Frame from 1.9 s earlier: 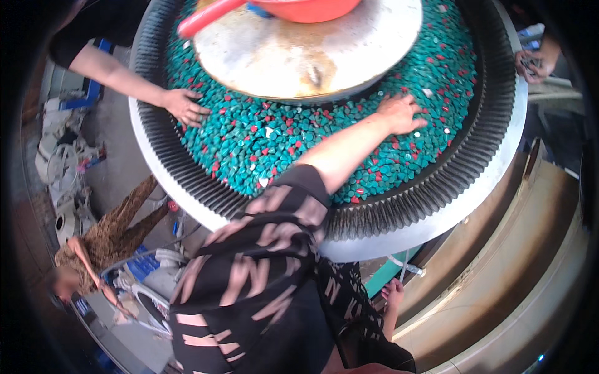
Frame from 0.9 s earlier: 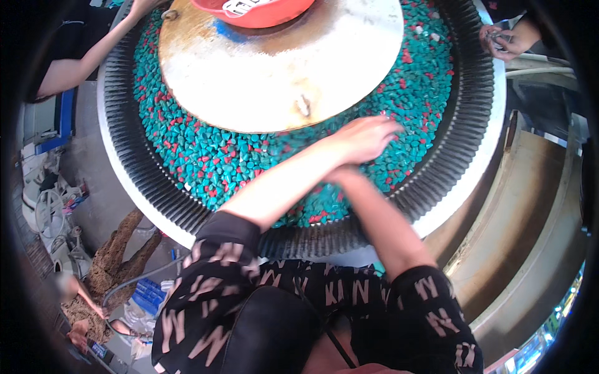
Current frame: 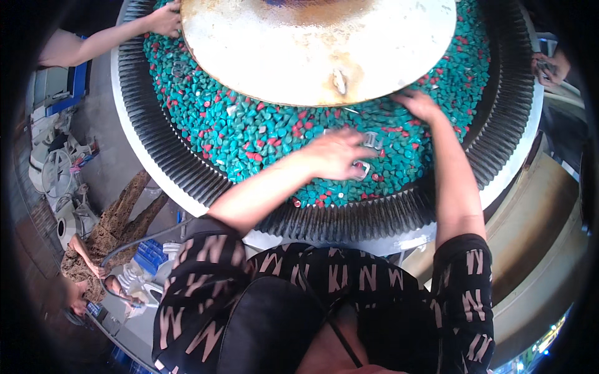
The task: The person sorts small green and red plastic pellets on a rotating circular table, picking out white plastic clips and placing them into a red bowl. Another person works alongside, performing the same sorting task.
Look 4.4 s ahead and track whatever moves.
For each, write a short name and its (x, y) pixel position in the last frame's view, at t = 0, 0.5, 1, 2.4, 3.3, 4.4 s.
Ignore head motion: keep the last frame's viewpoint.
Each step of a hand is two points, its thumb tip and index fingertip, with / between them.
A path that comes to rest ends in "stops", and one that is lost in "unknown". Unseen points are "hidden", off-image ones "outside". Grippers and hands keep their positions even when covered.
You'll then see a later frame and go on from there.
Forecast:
bunch of silvery-white buckle clips: (360, 169) (339, 151) (358, 165) hidden hidden (325, 175)
left hand: (352, 173)/(369, 151) (335, 170)/(353, 161) (344, 160)/(348, 145) (326, 157)/(347, 149) (303, 153)/(301, 146) (322, 183)/(327, 171)
right hand: (395, 99)/(401, 89) (351, 148)/(358, 145) (368, 137)/(369, 138) (369, 115)/(369, 105) (370, 125)/(366, 112) (357, 155)/(344, 154)

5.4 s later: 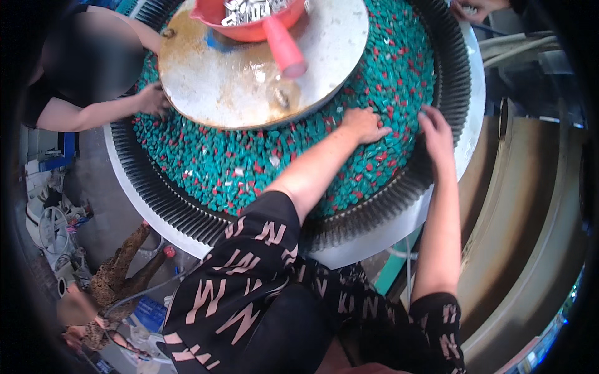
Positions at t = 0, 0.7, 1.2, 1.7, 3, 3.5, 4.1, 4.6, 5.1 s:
bunch of silvery-white buckle clips: hidden hidden hidden hidden (274, 177) (372, 135) (253, 207) (349, 132) (234, 198)
left hand: (386, 135)/(372, 124) (352, 150)/(359, 142) (323, 192)/(309, 183) (261, 172)/(270, 163) (265, 181)/(277, 160) (372, 138)/(375, 125) (255, 207)/(256, 200) (352, 133)/(342, 132) (237, 211)/(245, 200)
right hand: (418, 115)/(421, 108) (289, 177)/(295, 160) (376, 123)/(374, 115) (296, 166)/(288, 167) (337, 147)/(323, 125) (410, 56)/(419, 46) (361, 116)/(370, 95) (318, 204)/(312, 182) (342, 122)/(348, 105)

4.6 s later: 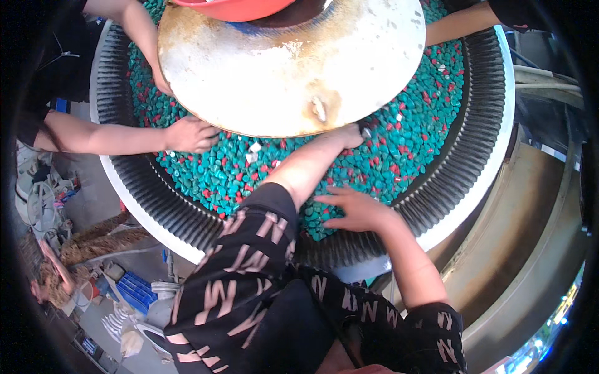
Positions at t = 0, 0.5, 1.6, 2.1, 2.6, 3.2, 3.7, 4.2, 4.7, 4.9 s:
bunch of silvery-white buckle clips: (363, 134) (237, 203) hidden hidden hidden hidden hidden (285, 227) (263, 98) outside
left hand: (367, 137)/(355, 132) (240, 219)/(248, 205) (249, 224)/(250, 214) (340, 167)/(336, 152) (225, 182)/(227, 168) (377, 151)/(367, 143) (197, 158)/(200, 148) (282, 236)/(280, 221) (268, 118)/(265, 95) (353, 32)/(358, 1)
right hand: (328, 217)/(323, 190) (359, 124)/(366, 105) (346, 130)/(346, 115) (335, 132)/(332, 132) (254, 214)/(257, 195) (379, 141)/(380, 135) (219, 168)/(230, 147) (314, 162)/(315, 155) (307, 190)/(306, 172) (313, 205)/(306, 185)

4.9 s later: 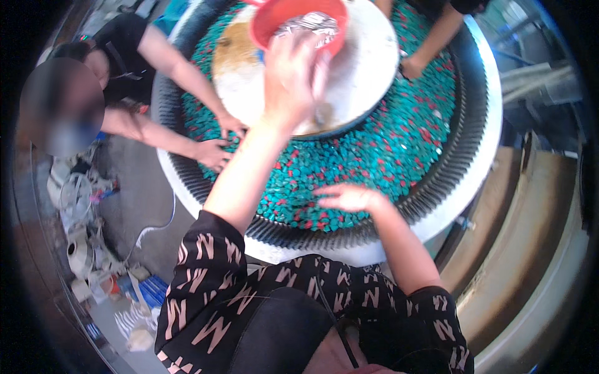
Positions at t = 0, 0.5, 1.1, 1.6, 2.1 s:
left hand: (332, 64)/(332, 45) (395, 139)/(383, 139) (335, 165)/(336, 164) (378, 169)/(371, 164) (257, 161)/(260, 156)
right hand: (327, 198)/(324, 185) (400, 137)/(403, 133) (355, 152)/(355, 151) (388, 151)/(384, 154) (288, 162)/(288, 153)

